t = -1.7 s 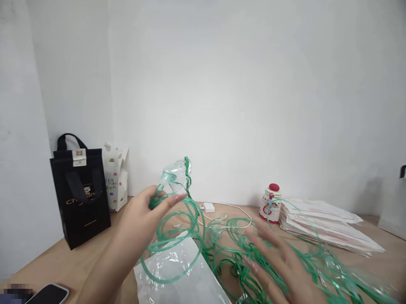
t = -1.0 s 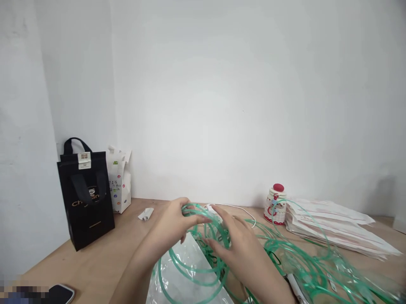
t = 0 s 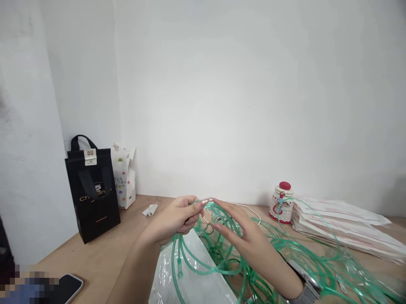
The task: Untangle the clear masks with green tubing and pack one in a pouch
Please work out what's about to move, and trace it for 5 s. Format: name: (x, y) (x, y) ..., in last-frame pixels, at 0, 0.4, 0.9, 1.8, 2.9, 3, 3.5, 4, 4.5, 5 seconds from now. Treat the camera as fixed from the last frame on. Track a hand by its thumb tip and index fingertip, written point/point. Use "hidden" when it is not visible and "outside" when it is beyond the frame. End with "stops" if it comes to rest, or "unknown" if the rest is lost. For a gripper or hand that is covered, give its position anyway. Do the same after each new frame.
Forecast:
clear mask with green tubing: (202, 243) (219, 221) (210, 215) (204, 227) (202, 214) (201, 226) (208, 251) (205, 252) (212, 238) (214, 243)
left hand: (207, 199)/(198, 213) (194, 190)/(198, 193) (185, 197)/(179, 190) (194, 192)/(197, 190) (203, 199)/(199, 215) (212, 215)/(208, 231) (223, 220)/(213, 239) (217, 199)/(209, 217) (208, 191)/(199, 211) (190, 178)/(185, 201)
right hand: (216, 223)/(210, 200) (238, 204)/(233, 189) (209, 239)/(214, 241) (200, 248)/(198, 247) (227, 239)/(218, 220) (222, 241)/(220, 201) (225, 227)/(224, 233) (220, 226)/(214, 217) (229, 213)/(221, 209) (229, 233)/(223, 237)

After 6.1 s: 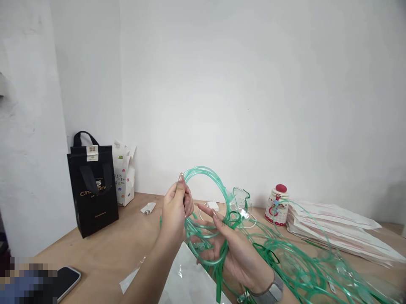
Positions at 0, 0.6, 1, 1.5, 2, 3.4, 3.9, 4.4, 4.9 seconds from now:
clear mask with green tubing: (213, 213) (216, 201) (207, 206) (237, 200) (282, 198) (276, 195) (248, 203) (294, 187) (285, 192)
white pouch with clear plastic front: (181, 281) (181, 281) (181, 281) (181, 281) (170, 272) (206, 195) (222, 237) (216, 230) (219, 234)
left hand: (183, 175)/(189, 194) (183, 180)/(191, 199) (179, 187)/(190, 206) (219, 192)/(225, 208) outside/(222, 291) (171, 180)/(170, 177) (219, 210)/(219, 190) (204, 203)/(208, 206) (209, 204)/(207, 202)
right hand: (211, 212)/(198, 203) (222, 209)/(224, 222) (216, 216)/(213, 217) (262, 191)/(268, 214) (297, 184)/(310, 211) (276, 188)/(267, 202) (239, 206)/(263, 226) (321, 183)/(302, 205) (329, 188)/(302, 210)

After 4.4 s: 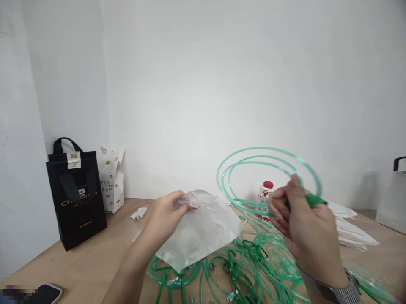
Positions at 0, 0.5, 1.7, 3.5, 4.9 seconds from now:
clear mask with green tubing: (268, 182) (259, 187) (229, 196) (194, 275) (187, 264)
white pouch with clear plastic front: (198, 230) (199, 233) (190, 230) (156, 224) (156, 224)
right hand: (289, 177)/(276, 198) (294, 181)/(274, 204) (241, 194)/(238, 213) (214, 255)/(236, 301) unknown

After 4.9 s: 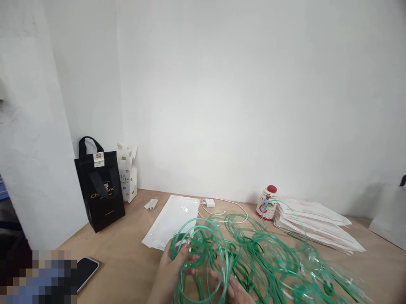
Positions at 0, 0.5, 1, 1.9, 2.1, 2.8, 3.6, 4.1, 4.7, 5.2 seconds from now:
clear mask with green tubing: (200, 258) (199, 257) (208, 251) (215, 231) (215, 235) (221, 235) (197, 209) (273, 217) (261, 213) (235, 209)
white pouch with clear plastic front: (173, 222) (173, 222) (173, 222) (177, 228) (185, 218) (200, 211) (179, 217) (193, 221) (216, 237) (203, 235)
left hand: (189, 239)/(187, 239) (189, 237)/(179, 232) (207, 252)/(203, 238) (171, 209)/(169, 204) (174, 205)/(172, 199) (193, 208)/(184, 192) (178, 196)/(171, 194) (184, 203)/(180, 191) (202, 224)/(200, 203) (199, 209)/(198, 200)

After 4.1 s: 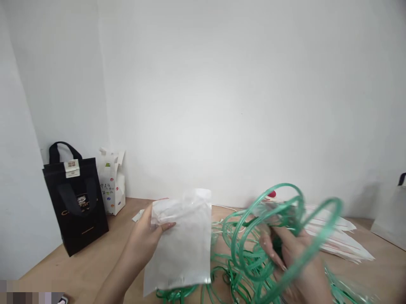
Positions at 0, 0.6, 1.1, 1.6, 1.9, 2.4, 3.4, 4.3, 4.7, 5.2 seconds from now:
clear mask with green tubing: (279, 236) (264, 232) (231, 227) (228, 236) (225, 243) (218, 222) (210, 235) (200, 256) (198, 255) (192, 263)
white pouch with clear plastic front: (181, 242) (209, 263) (193, 263) (189, 263) (194, 263) (195, 262) (190, 266) (184, 267) (185, 263) (186, 267)
left hand: (171, 218)/(168, 203) (193, 244)/(191, 217) (188, 226)/(189, 213) (187, 227)/(187, 216) (187, 225)/(188, 220) (193, 237)/(194, 226) (196, 229)/(198, 232) (198, 240)/(198, 238) (195, 234)/(197, 230) (197, 235)/(198, 230)
right hand: (266, 214)/(264, 216) (282, 224)/(292, 216) (245, 223)/(243, 211) unknown

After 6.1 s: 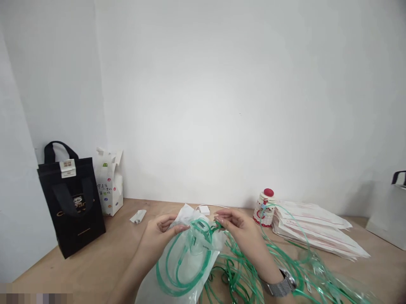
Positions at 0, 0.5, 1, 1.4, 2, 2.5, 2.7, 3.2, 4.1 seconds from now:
clear mask with green tubing: (188, 255) (188, 251) (188, 252) (190, 250) (191, 269) (181, 267) (179, 273) (192, 264) (204, 262)
white pouch with clear plastic front: (181, 262) (183, 257) (184, 255) (186, 255) (189, 259) (183, 256) (184, 261) (192, 255) (204, 252)
left hand: (187, 225)/(188, 220) (186, 225)/(186, 219) (183, 218)/(183, 214) (183, 219)/(183, 213) (177, 211)/(183, 229) (170, 209)/(170, 229) (180, 214)/(176, 233) (165, 206)/(172, 215) (197, 241)/(192, 221)
right hand: (217, 215)/(215, 214) (218, 216)/(201, 237) (210, 235)/(200, 237) (200, 246)/(203, 211) (205, 242)/(192, 238) (207, 242)/(208, 239) (198, 263)/(194, 261) (210, 217)/(203, 215) (233, 203)/(224, 205)

